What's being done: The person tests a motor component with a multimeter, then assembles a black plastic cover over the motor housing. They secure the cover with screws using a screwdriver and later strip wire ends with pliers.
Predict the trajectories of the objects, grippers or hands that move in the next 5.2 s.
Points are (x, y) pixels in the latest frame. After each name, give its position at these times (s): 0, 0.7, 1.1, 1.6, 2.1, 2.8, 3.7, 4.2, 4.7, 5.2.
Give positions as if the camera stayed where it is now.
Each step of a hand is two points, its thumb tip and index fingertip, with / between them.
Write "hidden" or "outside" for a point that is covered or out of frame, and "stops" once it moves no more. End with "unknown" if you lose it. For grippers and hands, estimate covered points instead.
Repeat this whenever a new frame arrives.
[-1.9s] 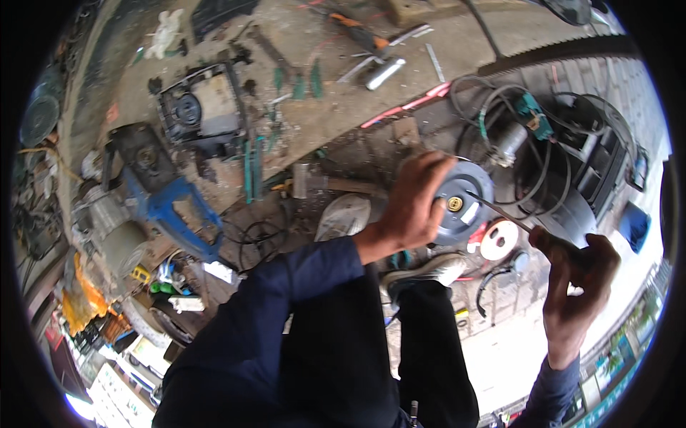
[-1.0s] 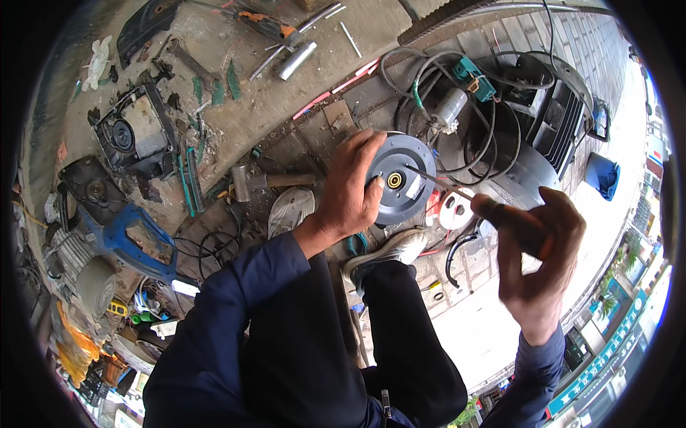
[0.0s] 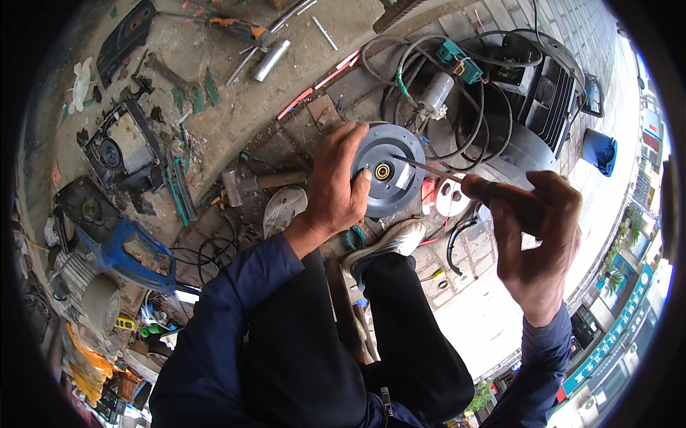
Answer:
stainless steel electric kettle with black base and handle: (385, 169) (384, 169) (384, 168) (382, 168) (380, 169) (323, 164) (312, 156) (370, 152) (357, 127) (357, 130)
screwdriver with orange and black handle: (475, 187) (475, 189) (471, 194) (468, 195) (477, 195) (387, 295) hidden hidden hidden hidden
right hand: (498, 201)/(530, 181) (492, 212)/(538, 165) (492, 215)/(524, 184) (488, 223)/(522, 198) (502, 222)/(528, 198) (386, 303)/(386, 301) (363, 179)/(349, 183) (368, 213)/(379, 188) (337, 197)/(353, 175) (352, 216)/(363, 203)

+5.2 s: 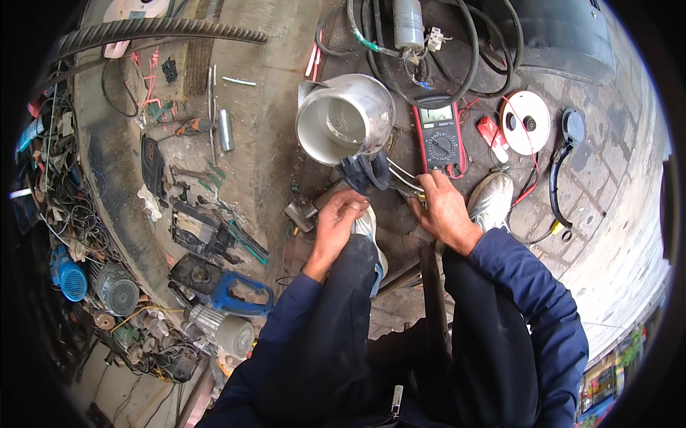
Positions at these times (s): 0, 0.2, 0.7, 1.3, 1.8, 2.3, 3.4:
needle-nose pliers with teal and black handles: (429, 218) (429, 218) (429, 218) (429, 218) (429, 218) (421, 206) (418, 233)
small black switch component: hidden hidden (435, 196) (435, 196) (419, 189) (374, 220) (372, 226)
left hand: (356, 201)/(359, 192) (378, 205)/(379, 195) (422, 203)/(430, 185) (424, 204)/(425, 191) (414, 205)/(410, 185) (382, 222)/(377, 208) (368, 227)/(373, 222)
right hand: (413, 201)/(419, 183) (431, 203)/(432, 190) (447, 206)/(449, 198) (449, 188)/(441, 191) (426, 187)/(420, 183) (424, 222)/(432, 200) (419, 213)/(431, 198)

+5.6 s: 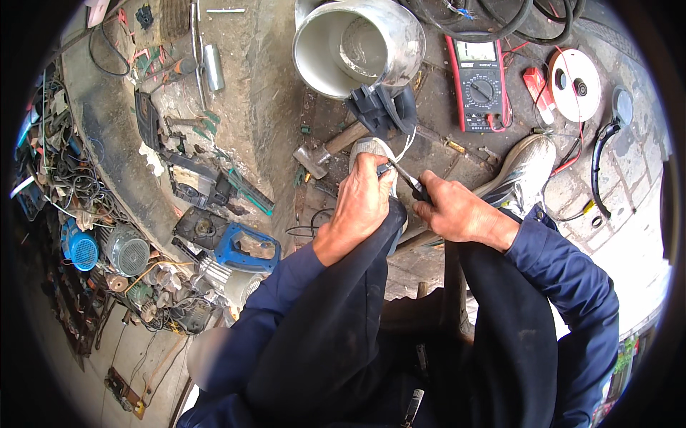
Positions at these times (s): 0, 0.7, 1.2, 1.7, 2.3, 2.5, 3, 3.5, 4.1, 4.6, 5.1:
needle-nose pliers with teal and black handles: (415, 185) (404, 194) (411, 177) (417, 180) (411, 177) (412, 183) (405, 181) (419, 178) (420, 195) (414, 196) (428, 198)
small black switch component: (383, 168) (377, 159) (373, 158) (377, 160) (379, 160) (380, 160) (375, 153) (383, 157) (394, 160) hidden hidden
left hand: (390, 172)/(379, 156) (383, 162)/(371, 151) (382, 160)/(370, 149) (386, 164)/(372, 150) (388, 164)/(376, 150) (387, 163)/(375, 151) (380, 154)/(369, 145) (393, 161)/(385, 155) (395, 170)/(385, 166) (391, 176)/(378, 170) (396, 175)/(387, 169)
right hand: (418, 207)/(430, 195) (392, 200)/(402, 206) (408, 196)/(418, 182) (423, 201)/(422, 177) (419, 201)/(423, 184) (408, 199)/(409, 184) (397, 202)/(396, 188) (414, 195)/(418, 180) (403, 208)/(406, 204) (397, 207)/(395, 199) (413, 214)/(413, 205)

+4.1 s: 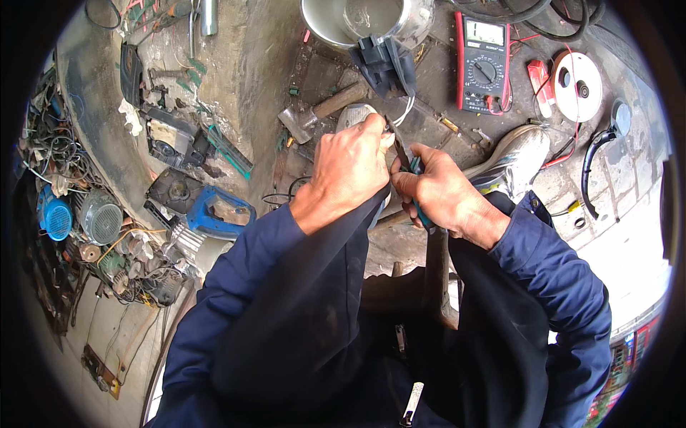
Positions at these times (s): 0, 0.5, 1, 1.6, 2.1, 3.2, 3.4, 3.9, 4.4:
needle-nose pliers with teal and black handles: (411, 167) (403, 168) (418, 171) (414, 167) (418, 160) (429, 167) (430, 165) (430, 155) (433, 152)
left hand: (387, 137)/(376, 133) (382, 144)/(369, 137) (387, 143)/(378, 136) (389, 135)/(381, 132) (387, 141)/(381, 130) (374, 121)/(389, 135) (377, 120)/(393, 139) (382, 113)/(400, 130) (383, 113)/(401, 131)
right hand: (392, 178)/(395, 175) (386, 177)/(383, 169) (402, 185)/(402, 177) (396, 177)/(395, 168) (411, 178)/(408, 170) (426, 186)/(436, 176) (428, 184)/(437, 171) (427, 173)/(439, 158) (432, 166)/(439, 151)

